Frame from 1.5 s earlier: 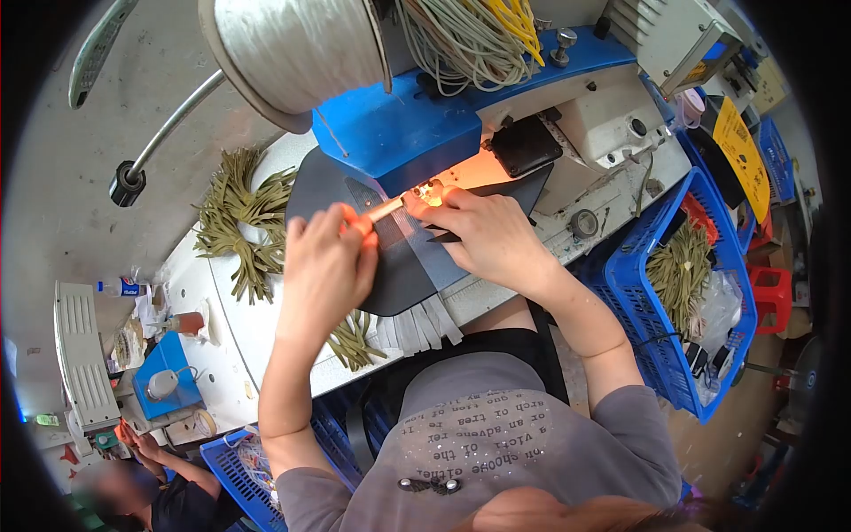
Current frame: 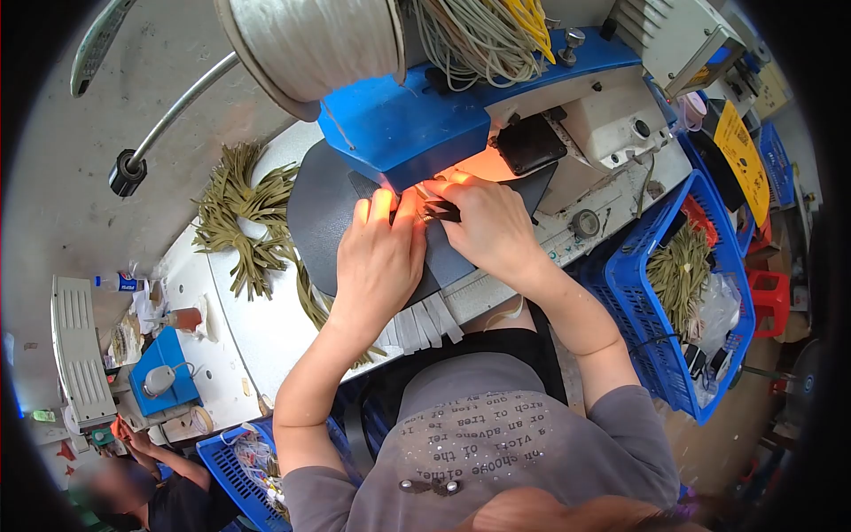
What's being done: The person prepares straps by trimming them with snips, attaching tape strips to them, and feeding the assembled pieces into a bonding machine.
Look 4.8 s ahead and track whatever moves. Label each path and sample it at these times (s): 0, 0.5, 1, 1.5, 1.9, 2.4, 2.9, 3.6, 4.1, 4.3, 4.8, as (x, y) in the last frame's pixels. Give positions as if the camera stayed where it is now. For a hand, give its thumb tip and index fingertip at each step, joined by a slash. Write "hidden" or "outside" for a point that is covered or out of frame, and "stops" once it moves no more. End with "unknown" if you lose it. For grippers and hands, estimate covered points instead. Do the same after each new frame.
black thread snips: (441, 210) (449, 214) (449, 215) (447, 216) (445, 218) (444, 218) (444, 218) (443, 220) (434, 231) (434, 231) (443, 229)
olive green strap: (423, 196) (428, 196) (469, 284) (447, 263) (440, 233) (336, 166) (329, 166) (319, 161) (322, 164) stops
left hand: (415, 228)/(407, 195) (416, 228)/(409, 195) (416, 228)/(410, 196) (416, 227)/(410, 195) (414, 228)/(410, 195) (416, 228)/(410, 193) (415, 227)/(410, 194) (414, 226)/(408, 196) (373, 180)/(374, 176) (375, 173)/(375, 169) (363, 209)/(356, 208)
right hand: (441, 210)/(433, 189) (452, 213)/(437, 195) (453, 216)/(436, 192) (450, 218)/(436, 191) (450, 220)/(440, 195) (448, 223)/(437, 193) (447, 219)/(434, 188) (449, 223)/(430, 192) (446, 221)/(431, 196) (444, 222)/(429, 197) (449, 228)/(451, 204)

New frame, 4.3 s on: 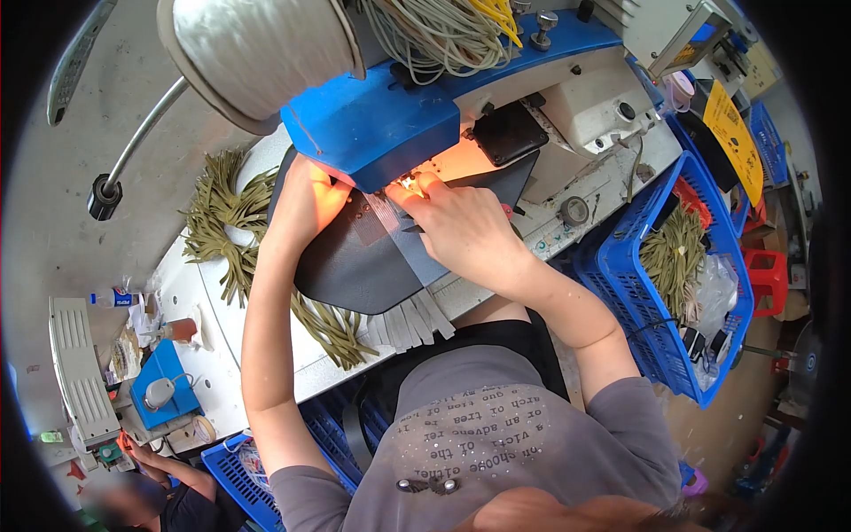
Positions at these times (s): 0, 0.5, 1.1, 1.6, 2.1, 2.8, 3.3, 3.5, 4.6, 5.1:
black thread snips: (414, 229) (421, 227) (433, 224) (456, 233) (459, 246) (441, 291) (419, 296) (475, 265) (438, 292) (451, 287)
olive green strap: (297, 170) (299, 173) (292, 236) (328, 316) (327, 320) (348, 338) (348, 360) (279, 319) hidden hidden
left hand: (352, 174)/(352, 170) (341, 211)/(333, 211) (361, 261)/(354, 261) (319, 330)/(316, 311) (328, 337)/(333, 302) (347, 345)/(362, 308) (363, 345)/(376, 324) (279, 326)/(276, 297) (405, 312)/(403, 300) (394, 279)/(394, 268)
right hand: (423, 219)/(407, 194) (428, 225)/(429, 200) (400, 246)/(408, 228) (414, 245)/(430, 251) (414, 256)/(434, 267) (417, 292)/(387, 274) (426, 292)/(400, 285) (445, 256)/(417, 236) (426, 298)/(434, 289) (426, 301)/(432, 294)

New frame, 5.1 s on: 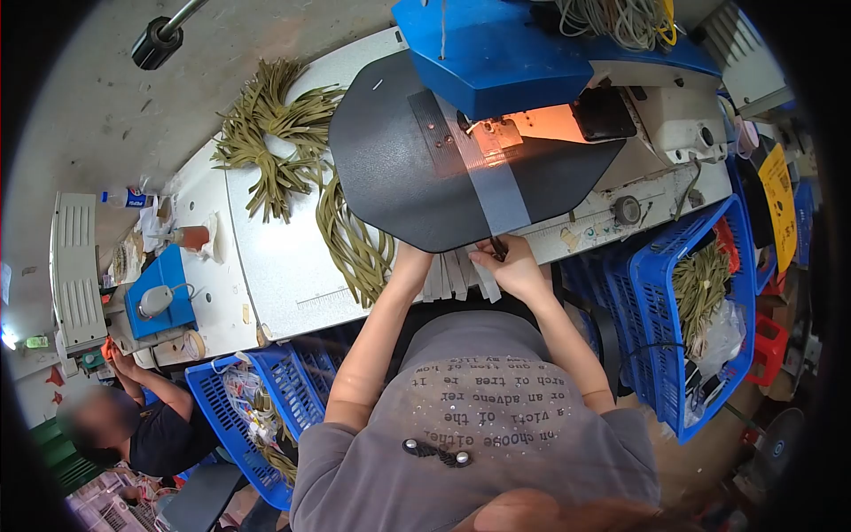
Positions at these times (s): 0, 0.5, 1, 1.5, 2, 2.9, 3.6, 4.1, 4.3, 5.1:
black thread snips: (499, 247) (493, 253) (493, 261) (539, 262) (612, 264) (588, 263) (636, 260) (636, 230) (561, 191) (508, 157)
olive green strap: hidden hidden hidden hidden (546, 273) (554, 280) (586, 283) (605, 245) (535, 207) (536, 220)
gray-white tape strip: (476, 253) (471, 253) (463, 259) (471, 270) (578, 240) (550, 244) (603, 236) (598, 215) (516, 179) (485, 130)
left hand: (443, 224)/(443, 213) (417, 194)/(419, 181) (378, 204)/(374, 192) (465, 296)/(483, 288) (384, 102)/(370, 86) (464, 133)/(450, 130) (483, 194)/(482, 186) (577, 332)/(587, 322) (563, 320)/(586, 306) (491, 192)/(487, 152)
right hand: (471, 254)/(477, 250) (474, 264)/(483, 263) (476, 273)/(484, 272) (496, 294)/(493, 270) (568, 251)/(564, 249) (544, 256)/(545, 257) (597, 242)/(596, 241) (596, 213)/(598, 207) (529, 183)/(528, 172) (511, 157)/(502, 137)

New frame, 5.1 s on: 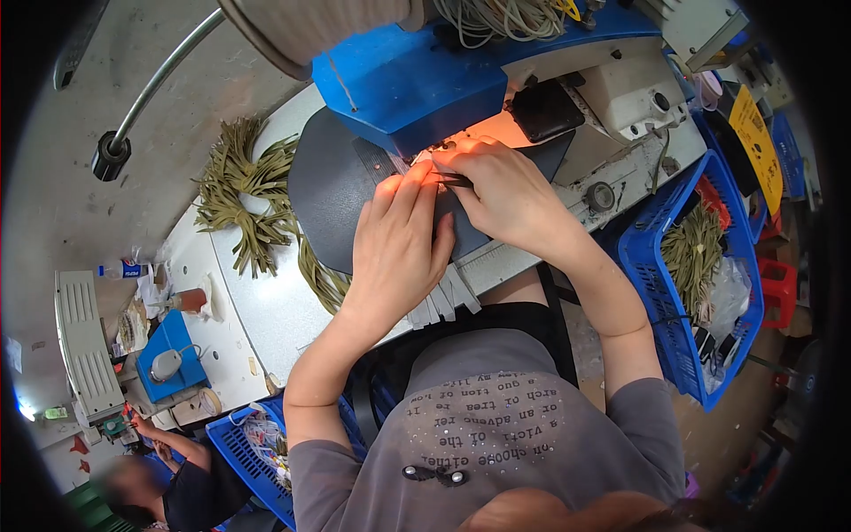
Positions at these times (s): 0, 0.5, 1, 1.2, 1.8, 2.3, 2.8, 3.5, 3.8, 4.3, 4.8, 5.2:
black thread snips: (453, 180) (449, 176) (447, 172) (446, 169) (465, 176) (478, 175) (477, 175) (470, 169) (467, 167) (460, 168) (465, 170) (465, 182)
olive green strap: (492, 236) (495, 243) (497, 243) (499, 242) (442, 189) (447, 184) (441, 185) stops
gray-white tape strip: (425, 160) hidden hidden hidden hidden hidden hidden hidden hidden (568, 162) (498, 158) (438, 159)
left hand: (443, 218)/(431, 181) (442, 215)/(429, 181) (441, 213)/(425, 180) (440, 212)/(424, 179) (439, 207)/(426, 167) (439, 205)/(427, 166) (438, 199)/(421, 162) stops
right hand: (456, 180)/(444, 161) (456, 179)/(442, 165) (454, 174)/(437, 155) (454, 172)/(440, 157) (462, 180)/(462, 167) (477, 180)/(483, 168) (495, 171)/(487, 162) (490, 171)/(474, 150) (482, 160)/(472, 150) (475, 161)/(462, 151) (482, 168)/(470, 155) (479, 180)/(471, 170)

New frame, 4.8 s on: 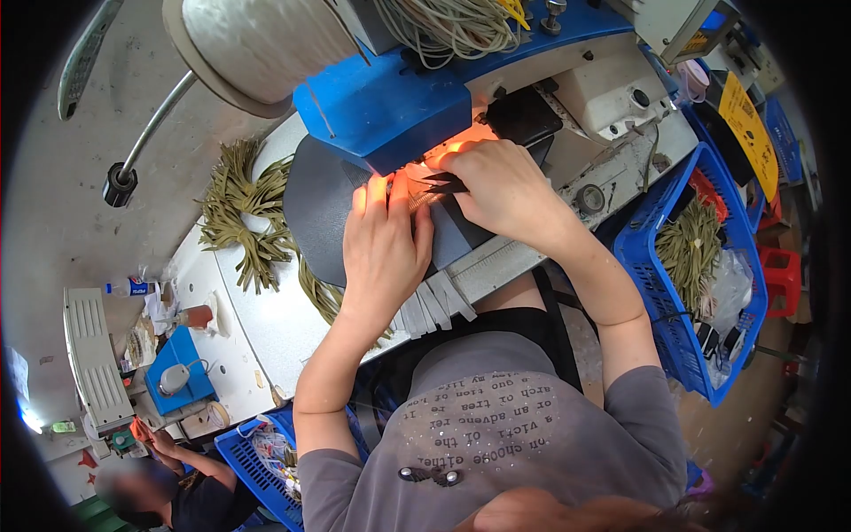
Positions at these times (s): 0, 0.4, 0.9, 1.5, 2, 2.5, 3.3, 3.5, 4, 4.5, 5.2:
black thread snips: (445, 184) (446, 194) (443, 196) (442, 200) (440, 201) (432, 211) (437, 208) (435, 208) (432, 198) (431, 193) (435, 191)
olive green strap: (423, 199) (419, 196) (418, 196) (418, 196) (415, 193) (404, 188) (385, 181) (399, 194) (410, 188) (411, 183) (414, 179)
gray-white tape strip: (475, 169) (419, 174) (420, 175) (421, 175) hidden hidden (385, 181) (399, 194) hidden hidden hidden
left hand: (420, 208)/(403, 177) (421, 207)/(403, 179) (419, 207)/(402, 177) (419, 210)/(403, 178) (416, 209)/(402, 178) (370, 178)/(363, 172) (362, 212)/(364, 192) (396, 247)/(397, 220) (408, 218)/(399, 185) (409, 209)/(400, 177) (409, 209)/(400, 177)
right hand: (461, 181)/(449, 169) (458, 193)/(450, 183) (453, 199)/(441, 179) (449, 205)/(427, 172) (451, 205)/(425, 171) (454, 208)/(413, 177) (452, 212)/(413, 181) (443, 214)/(417, 190) (438, 198)/(426, 179) (436, 192)/(425, 171) (439, 191)/(423, 169)

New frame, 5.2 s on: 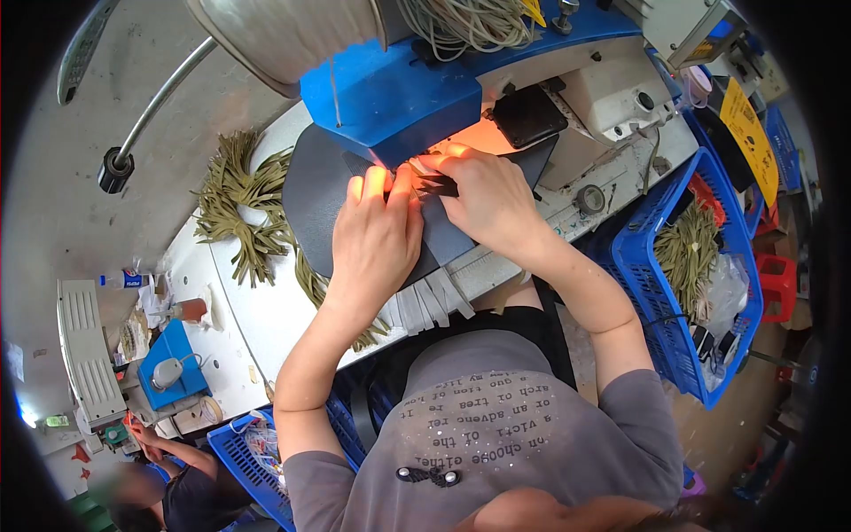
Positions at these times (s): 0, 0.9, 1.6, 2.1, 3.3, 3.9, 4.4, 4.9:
olive green strap: (418, 173) (480, 268) (447, 245) (437, 231) (316, 156) (306, 144) (308, 137) hidden
gray-white tape strip: hidden (476, 274) (456, 238) (431, 235) hidden hidden hidden hidden
left hand: (412, 203)/(404, 171) (412, 203)/(406, 171) (411, 203)/(406, 170) (412, 204)/(405, 172) (410, 203)/(405, 171) (410, 203)/(406, 170) (369, 167)/(364, 147) (364, 155)/(367, 146)
right hand: (443, 186)/(426, 164) (452, 191)/(440, 168) (450, 196)/(437, 170) (444, 198)/(437, 173) (442, 196)/(437, 167) (448, 195)/(433, 166) (458, 205)/(427, 170) (446, 211)/(442, 178)

